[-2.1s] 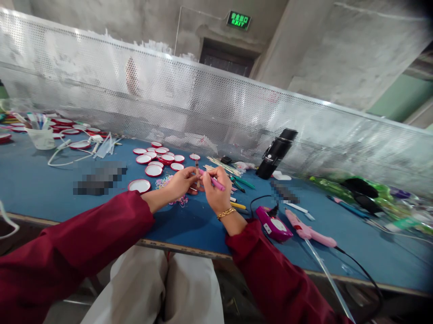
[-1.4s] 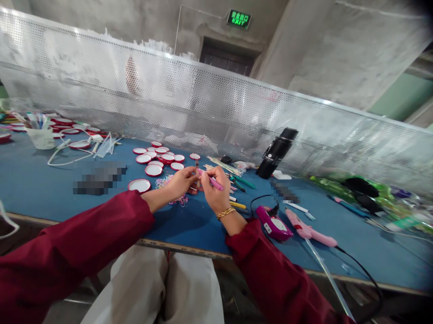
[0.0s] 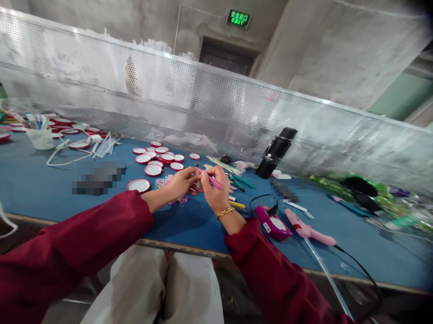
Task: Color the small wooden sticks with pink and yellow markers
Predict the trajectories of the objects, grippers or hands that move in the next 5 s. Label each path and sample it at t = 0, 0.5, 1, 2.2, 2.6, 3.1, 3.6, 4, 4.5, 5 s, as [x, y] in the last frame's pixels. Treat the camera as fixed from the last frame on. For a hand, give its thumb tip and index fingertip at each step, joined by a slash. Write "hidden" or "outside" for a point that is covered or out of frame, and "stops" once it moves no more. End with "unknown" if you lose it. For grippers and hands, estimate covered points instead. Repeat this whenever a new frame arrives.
pink marker: [211, 180] [212, 180] [213, 178] [215, 173] [215, 174] [216, 172] [216, 175] stops
left hand: [205, 177]/[202, 178] [204, 176]/[202, 177] [204, 175]/[202, 177] [208, 181]/[204, 186] [206, 180]/[200, 187] stops
right hand: [204, 172]/[205, 177] [205, 172]/[206, 177] [207, 172]/[208, 176] [204, 171]/[209, 168] [202, 172]/[207, 168] [219, 168]/[214, 167] [213, 169]/[212, 176] stops

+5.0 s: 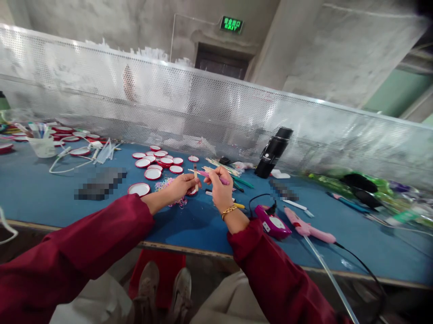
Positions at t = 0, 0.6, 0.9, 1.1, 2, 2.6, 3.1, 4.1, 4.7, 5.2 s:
pink marker: [214, 177] [212, 176] [212, 177] [211, 177] [213, 173] [213, 176] [219, 169] [215, 174] stops
right hand: [212, 172]/[210, 178] [209, 171]/[210, 175] [209, 171]/[209, 177] [208, 171]/[209, 177] [211, 169]/[210, 169] [201, 174]/[204, 170] [225, 164]/[214, 164] [216, 169]/[215, 174] stops

